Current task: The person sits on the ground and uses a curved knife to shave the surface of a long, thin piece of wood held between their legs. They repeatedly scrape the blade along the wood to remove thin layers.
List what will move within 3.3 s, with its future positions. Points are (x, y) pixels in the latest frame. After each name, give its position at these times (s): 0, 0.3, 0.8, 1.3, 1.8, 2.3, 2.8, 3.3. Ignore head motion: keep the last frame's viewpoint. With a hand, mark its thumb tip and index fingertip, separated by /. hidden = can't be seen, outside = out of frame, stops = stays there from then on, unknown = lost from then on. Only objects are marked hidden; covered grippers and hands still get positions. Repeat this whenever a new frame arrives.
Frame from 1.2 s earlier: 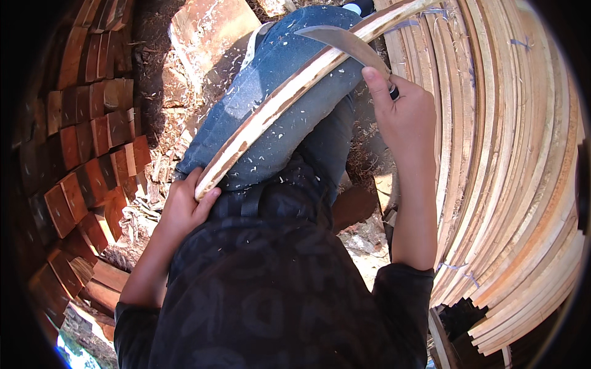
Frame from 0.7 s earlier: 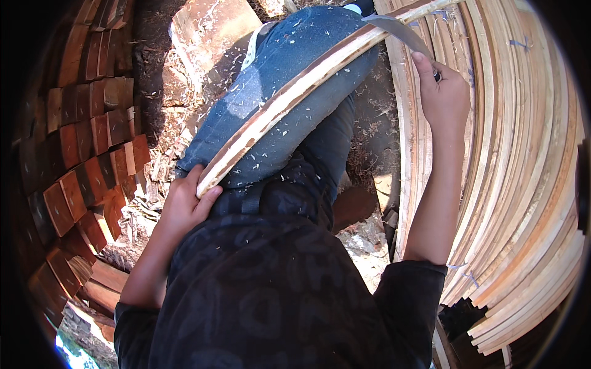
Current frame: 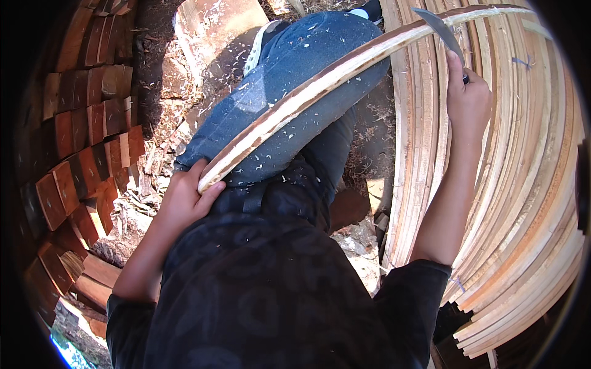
curved knife with wooden handle: (451, 42) (352, 68) (382, 112) (455, 66) (441, 69) (441, 59) (414, 65) (455, 63)
long thin partly shaved wooden stick: (344, 68) (337, 71) (337, 62) (345, 70) (349, 71) (350, 72) (356, 70) (359, 61)
right hand: (445, 52)/(450, 85) (345, 85)/(363, 106) (359, 141)/(370, 139) (461, 71)/(449, 80) (406, 84)/(413, 96) (426, 79)/(430, 87) (403, 82)/(408, 84) (413, 81)/(414, 70)

